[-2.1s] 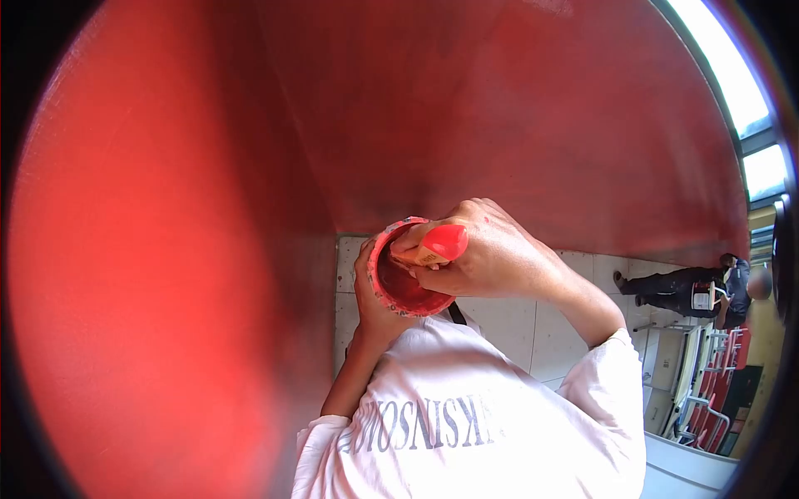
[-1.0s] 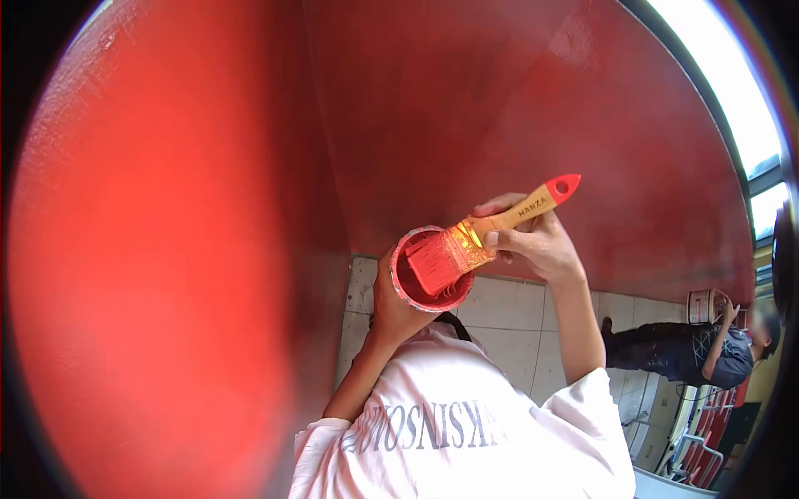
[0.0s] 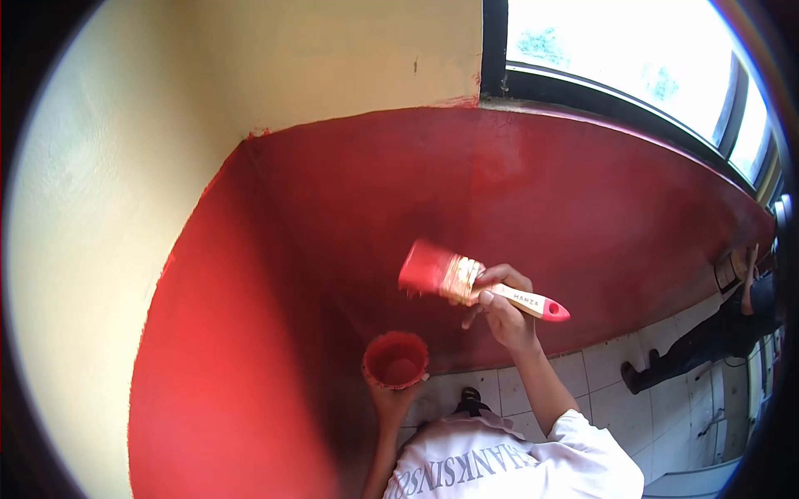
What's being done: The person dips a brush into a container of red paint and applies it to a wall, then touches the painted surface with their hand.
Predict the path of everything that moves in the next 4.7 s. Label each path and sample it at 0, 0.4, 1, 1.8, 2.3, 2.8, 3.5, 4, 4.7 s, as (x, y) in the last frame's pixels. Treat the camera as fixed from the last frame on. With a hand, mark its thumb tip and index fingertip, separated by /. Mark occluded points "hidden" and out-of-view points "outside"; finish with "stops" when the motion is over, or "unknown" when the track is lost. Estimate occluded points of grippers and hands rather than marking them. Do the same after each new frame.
wooden paintbrush with red tip: (479, 288) (497, 195) (468, 178) (465, 180) (459, 194) (448, 220) (432, 261) (434, 273) (459, 204)
small red paint cup: (396, 361) (385, 361) (375, 363) (377, 363) (377, 369) (375, 378) (373, 383) (378, 371) (383, 364)
left hand: (425, 375)/(380, 345) (420, 373)/(368, 343) (408, 375)/(359, 348) (412, 375)/(361, 348) (409, 380)/(362, 353) (409, 388)/(361, 362) (403, 395)/(363, 370) (408, 384)/(366, 357) (418, 377)/(367, 348)
right hand: (480, 294)/(476, 280) (469, 201)/(497, 191) (439, 177)/(468, 173) (440, 175)/(463, 171) (434, 188)/(456, 185) (427, 215)/(443, 210) (417, 258)/(429, 253) (419, 269)/(432, 266) (439, 208)/(458, 200)

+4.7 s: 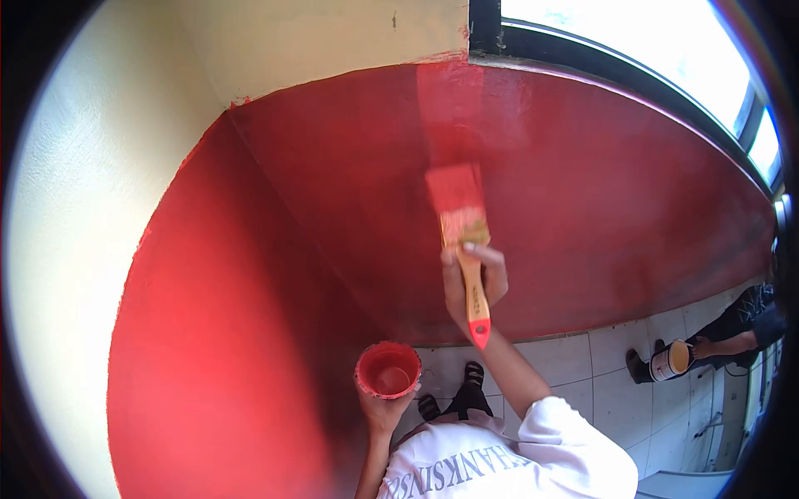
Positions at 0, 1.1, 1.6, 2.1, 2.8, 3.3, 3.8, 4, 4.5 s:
wooden paintbrush with red tip: (467, 249) (461, 185) (453, 233) (441, 260) (445, 299) (482, 195) (469, 241) (465, 260) (454, 291)
right hand: (445, 252)/(466, 247) (435, 176)/(456, 171) (431, 229)/(449, 223) (423, 258)/(437, 253) (430, 299)/(443, 297) (456, 183)/(481, 181) (450, 233)/(465, 231) (448, 256)/(461, 252) (442, 286)/(451, 284)

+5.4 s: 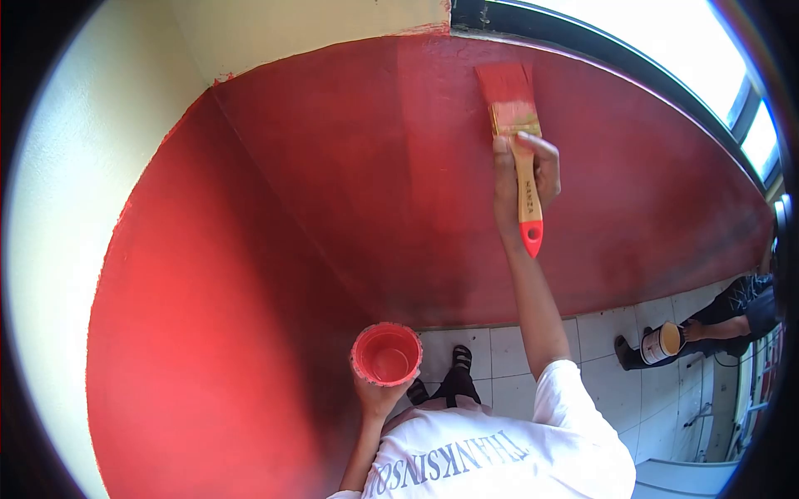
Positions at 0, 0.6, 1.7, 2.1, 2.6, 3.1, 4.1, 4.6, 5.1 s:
wooden paintbrush with red tip: (521, 150) (470, 259) (463, 169) (454, 222) (441, 274) (529, 145) (463, 315) (453, 323) (399, 351)
right hand: (498, 145)/(518, 140) (456, 258)/(467, 254) (438, 163)/(458, 158) (437, 218)/(452, 213) (430, 272)/(440, 269) (499, 139)/(522, 138) (452, 317)/(457, 312) (445, 333)/(442, 303) (401, 364)/(388, 351)

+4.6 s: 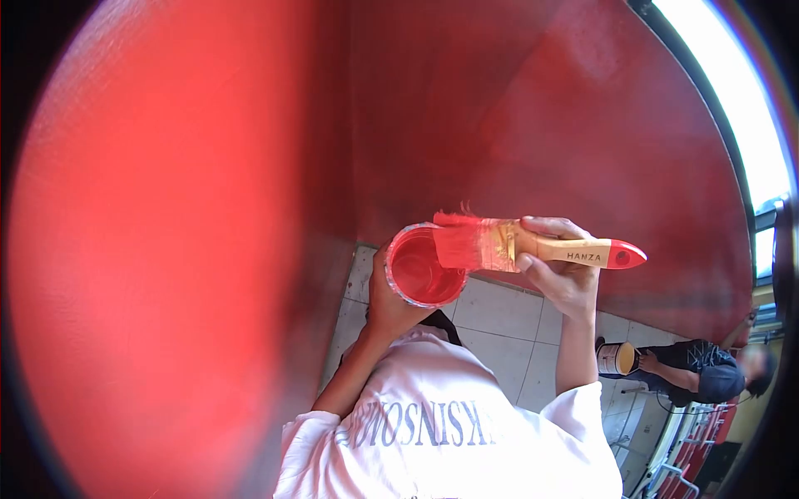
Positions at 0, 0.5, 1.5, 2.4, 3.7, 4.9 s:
wooden paintbrush with red tip: (531, 247) (444, 263) (477, 231) (532, 75) (525, 35) (456, 125)
small red paint cup: (423, 267) (419, 278) (408, 268) (346, 220) (366, 215) (365, 227)
left hand: (454, 294)/(405, 236) (449, 301)/(407, 243) (442, 293)/(400, 232) (385, 252)/(331, 193) (400, 241)/(361, 194) (396, 251)/(362, 209)
right hand: (517, 255)/(524, 221) (442, 280)/(429, 260) (479, 228)/(476, 209) (490, 76)/(536, 68) (485, 26)/(518, 29) (438, 117)/(456, 116)

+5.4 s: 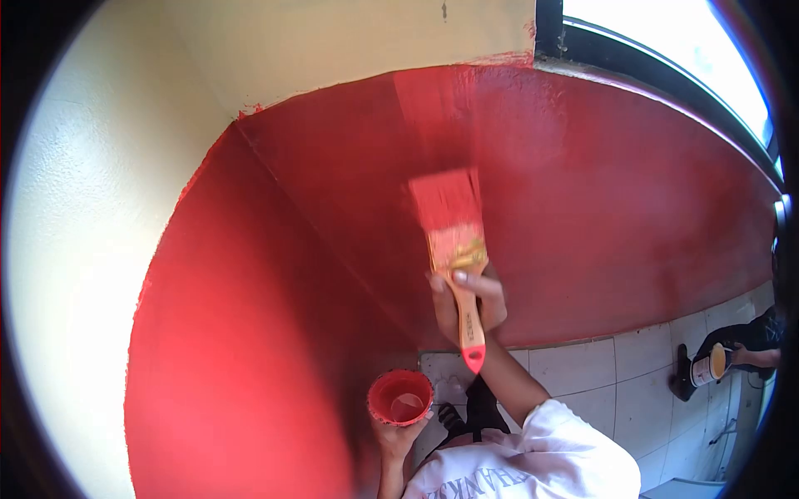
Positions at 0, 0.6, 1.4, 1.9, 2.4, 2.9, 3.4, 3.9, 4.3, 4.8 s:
wooden paintbrush with red tip: (461, 268) (460, 185) (456, 182) (455, 229) (451, 272) (450, 289) (453, 308) (471, 288) (472, 200) (444, 186)
right hand: (429, 276)/(458, 271) (420, 186)/(452, 182) (420, 181)/(446, 175) (430, 225)/(447, 221) (431, 267)/(446, 264) (434, 286)/(445, 282) (438, 305)/(448, 301) (449, 291)/(466, 283) (435, 196)/(462, 184) (415, 178)/(432, 168)

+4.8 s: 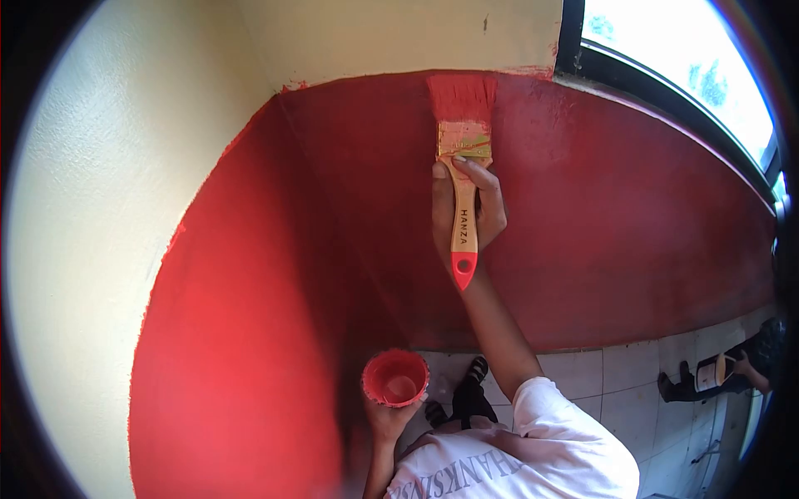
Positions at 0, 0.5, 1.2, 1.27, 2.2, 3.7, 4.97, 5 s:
wooden paintbrush with red tip: (464, 175) (461, 248) (488, 266) (498, 243) (500, 183) (466, 261) (470, 174) (469, 180)
right hand: (439, 165)/(457, 157) (442, 242)/(455, 239) (467, 267)/(484, 266) (473, 246)/(493, 244) (475, 173)/(493, 166) (451, 259)/(461, 253) (442, 170)/(462, 161) (442, 176)/(462, 167)

